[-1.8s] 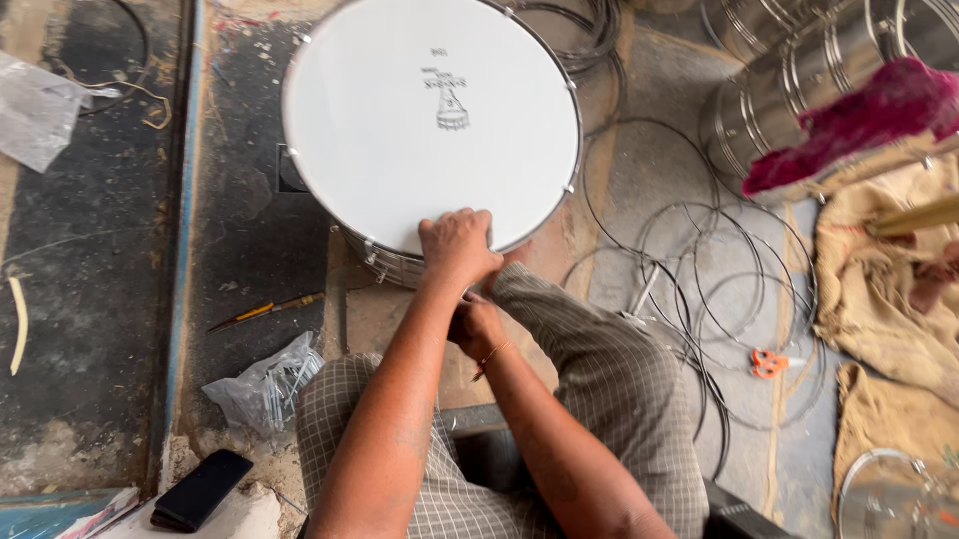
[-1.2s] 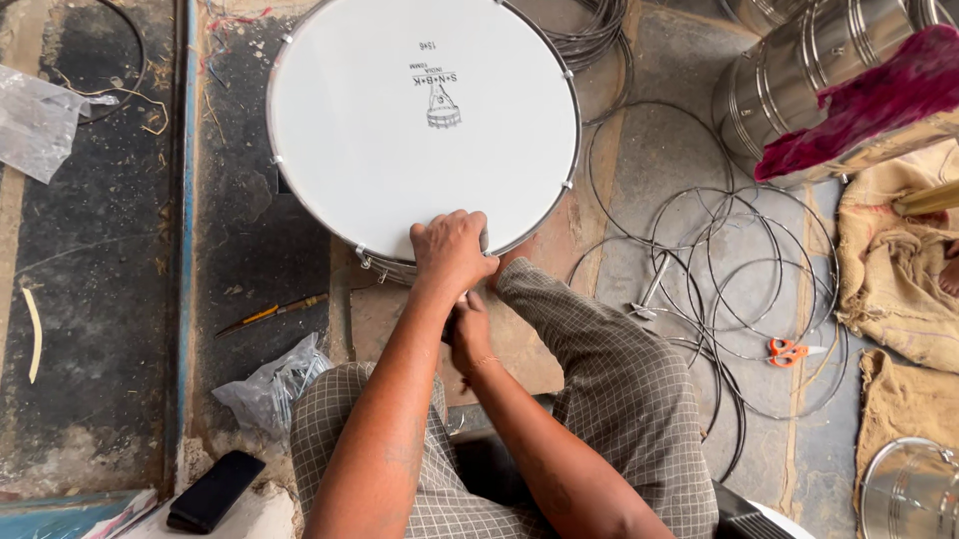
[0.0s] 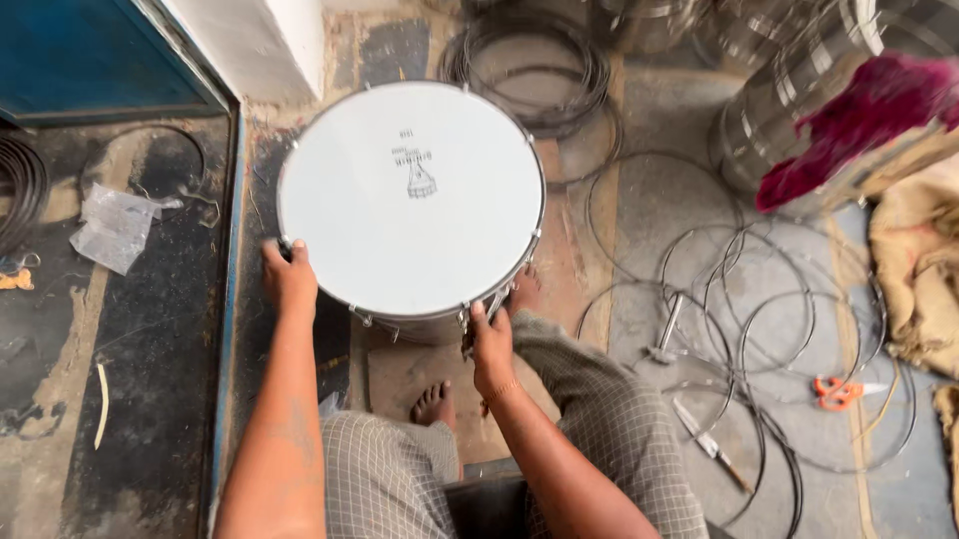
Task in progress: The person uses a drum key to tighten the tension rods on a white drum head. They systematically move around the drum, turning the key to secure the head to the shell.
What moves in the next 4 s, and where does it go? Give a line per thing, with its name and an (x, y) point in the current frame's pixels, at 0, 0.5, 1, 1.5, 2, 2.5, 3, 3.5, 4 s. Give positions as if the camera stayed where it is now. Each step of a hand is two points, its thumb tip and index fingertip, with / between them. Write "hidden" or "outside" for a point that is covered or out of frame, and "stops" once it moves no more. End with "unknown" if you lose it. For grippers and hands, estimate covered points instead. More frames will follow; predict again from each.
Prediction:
steel drum with white head: (411, 202) (405, 198) (392, 194) (390, 194) (399, 193) stops
small metal wrench (drum key): (491, 308) (572, 256) (438, 351) (458, 342) (442, 346) stops
left hand: (300, 242)/(282, 243) (359, 297)/(336, 291) (452, 299)/(431, 293) (450, 303)/(435, 296) stops
right hand: (476, 302)/(475, 306) (556, 253)/(552, 255) (431, 359)/(429, 358) (446, 348)/(443, 349) (456, 329)/(444, 332) (459, 323)/(443, 333) (460, 324)/(446, 336) (456, 321)/(442, 335) (452, 321)/(442, 333)

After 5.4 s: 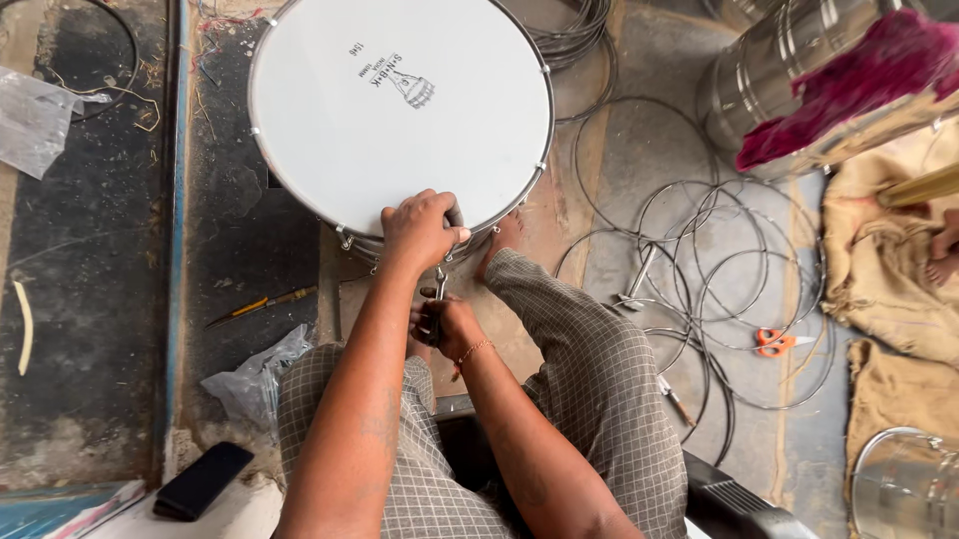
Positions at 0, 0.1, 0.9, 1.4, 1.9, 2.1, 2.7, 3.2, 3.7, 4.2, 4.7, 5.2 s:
small metal wrench (drum key): (439, 287) (438, 290) (444, 277) (457, 275) (464, 292) (447, 275) (499, 266) (392, 280) (485, 265) (488, 264) (492, 264) hidden
right hand: (434, 300)/(428, 293) (431, 299)/(426, 292) (426, 280)/(425, 280) (455, 278)/(447, 285) (464, 306)/(460, 304) (426, 286)/(419, 282) (500, 268)/(495, 267) (426, 265)/(421, 255) (496, 274)/(497, 280) (429, 269)/(419, 265) (488, 263)/(494, 274) (424, 276)/(417, 269)

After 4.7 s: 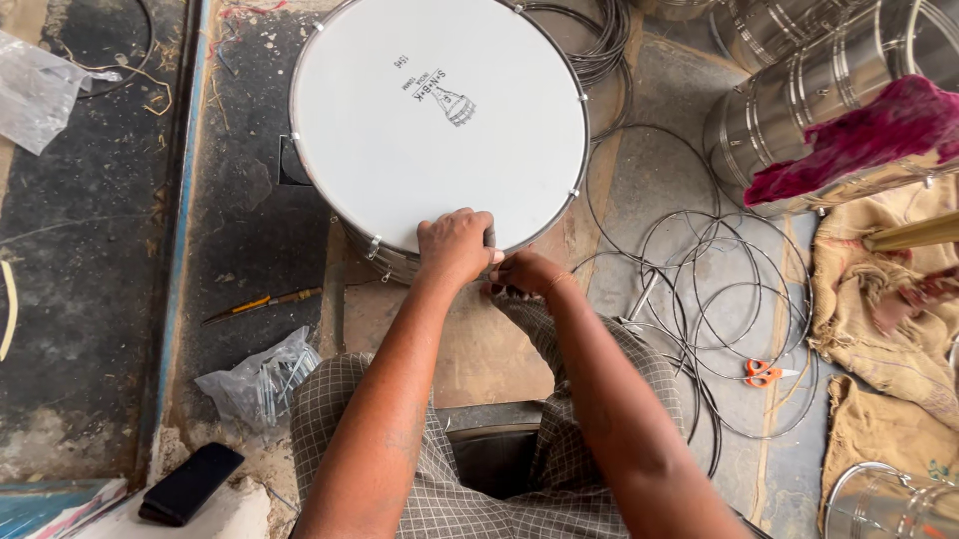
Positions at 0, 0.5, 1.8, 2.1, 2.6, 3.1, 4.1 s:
steel drum with white head: (439, 129) (437, 130) (433, 133) (434, 132) (441, 125) (445, 134) (448, 147)
small metal wrench (drum key): (498, 279) hidden (451, 299) (461, 297) (464, 300) (449, 293) (479, 297)
left hand: (501, 257)/(485, 248) (498, 258)/(483, 246) (494, 262)/(478, 247) (496, 262)/(480, 251) (499, 254)/(483, 239) (493, 257)/(472, 244) (491, 281)/(468, 264)
right hand: (495, 278)/(499, 289) (432, 288)/(424, 280) (433, 299)/(422, 292) (453, 293)/(447, 295) (458, 312)/(458, 307) (438, 294)/(432, 293) (488, 304)/(477, 307)

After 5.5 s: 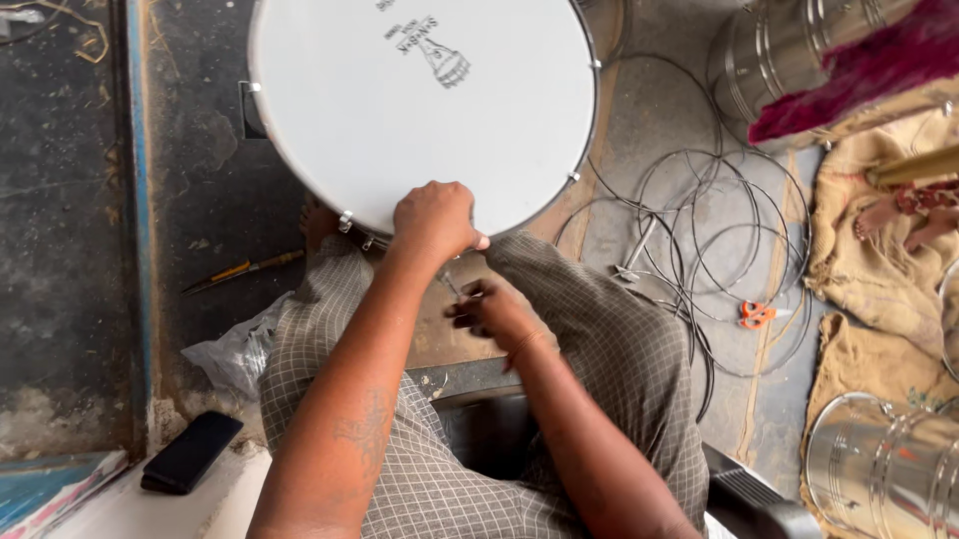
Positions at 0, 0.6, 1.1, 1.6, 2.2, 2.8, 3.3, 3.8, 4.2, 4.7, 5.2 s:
steel drum with white head: (423, 90) (418, 91) (422, 95) (420, 90) (425, 92) (421, 96) (425, 92) (423, 93) (421, 89) (421, 92) (440, 76)
small metal wrench (drum key): (453, 287) (431, 282) (465, 266) (443, 284) (469, 261) (445, 268) (472, 263) (441, 277) (444, 267) (470, 264) (527, 234)
left hand: (487, 248)/(459, 226) (482, 249)/(458, 230) (482, 249)/(457, 229) (482, 251)/(455, 229) (483, 249)/(460, 227) (477, 250)/(454, 226) (483, 250)/(461, 230) (482, 248)/(457, 223) (479, 250)/(454, 228) (480, 246)/(458, 225) (298, 105)/(276, 109)
right hand: (463, 299)/(463, 295) (413, 296)/(417, 288) (475, 272)/(467, 278) (432, 299)/(426, 290) (484, 270)/(482, 283) (415, 279)/(410, 265) (480, 267)/(480, 280) (423, 293)/(419, 285) (415, 266)/(410, 260) (482, 269)/(479, 285) (513, 223)/(511, 235)

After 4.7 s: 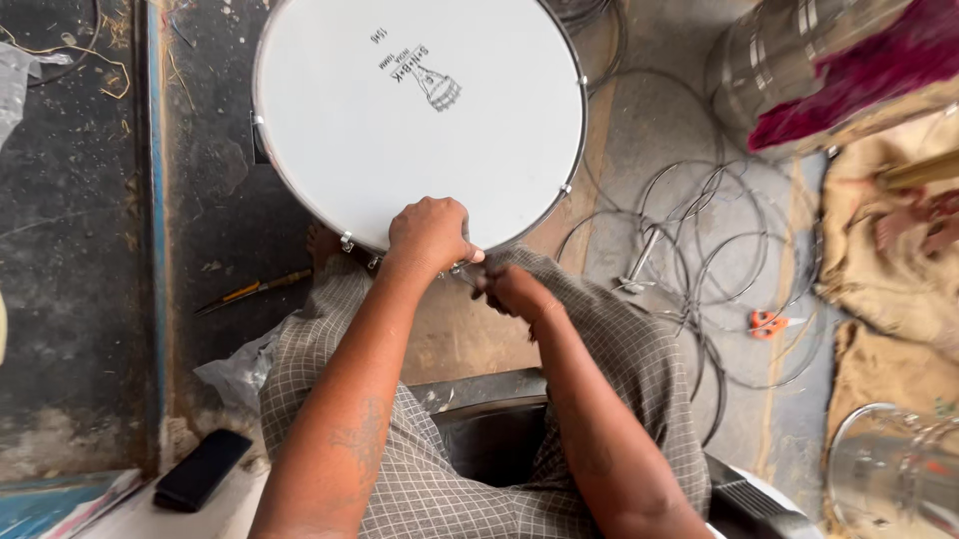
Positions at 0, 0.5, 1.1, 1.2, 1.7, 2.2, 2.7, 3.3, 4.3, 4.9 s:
steel drum with white head: (420, 114) (438, 99) (429, 109) (429, 105) (439, 101) (438, 105) (437, 104) (437, 104) (437, 103) (430, 98)
small metal wrench (drum key): (470, 277) (523, 249) (575, 227) (511, 272) (465, 287) (462, 299) (448, 289) (443, 279) (447, 273) (480, 271)
left hand: (477, 261)/(456, 241) (304, 128)/(284, 131) (389, 209)/(367, 217) (477, 232)/(453, 217) (488, 256)/(473, 241) stops
right hand: (482, 283)/(480, 298) (509, 238)/(508, 250) (571, 223)/(557, 223) (515, 270)/(507, 271) (463, 304)/(453, 305) (453, 305)/(450, 301) (437, 301)/(433, 293) (431, 284)/(422, 279) (423, 269)/(417, 264) (481, 281)/(479, 277)

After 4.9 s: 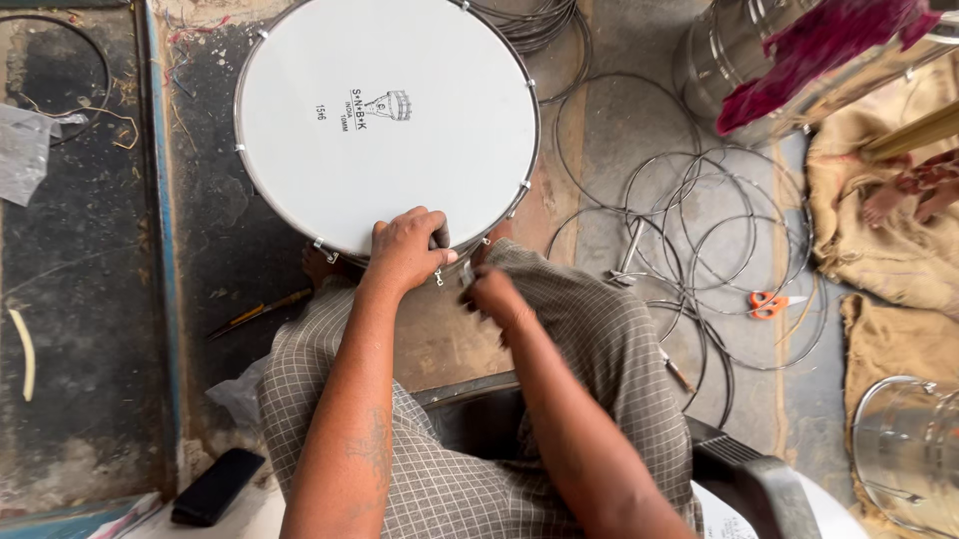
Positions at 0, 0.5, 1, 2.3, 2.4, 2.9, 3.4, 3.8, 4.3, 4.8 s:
small metal wrench (drum key): (466, 279) (434, 284) (473, 270) (432, 298) (432, 289) (458, 285) (432, 293) (447, 290) (441, 304) (447, 290)
right hand: (467, 287)/(466, 284) (410, 291)/(408, 281) (471, 279)/(474, 274) (421, 314)/(424, 307) (411, 296)/(412, 293) (465, 288)/(460, 293) (415, 309)/(415, 299) (448, 295)/(439, 299) (433, 320)/(431, 316) (446, 294)/(439, 298)

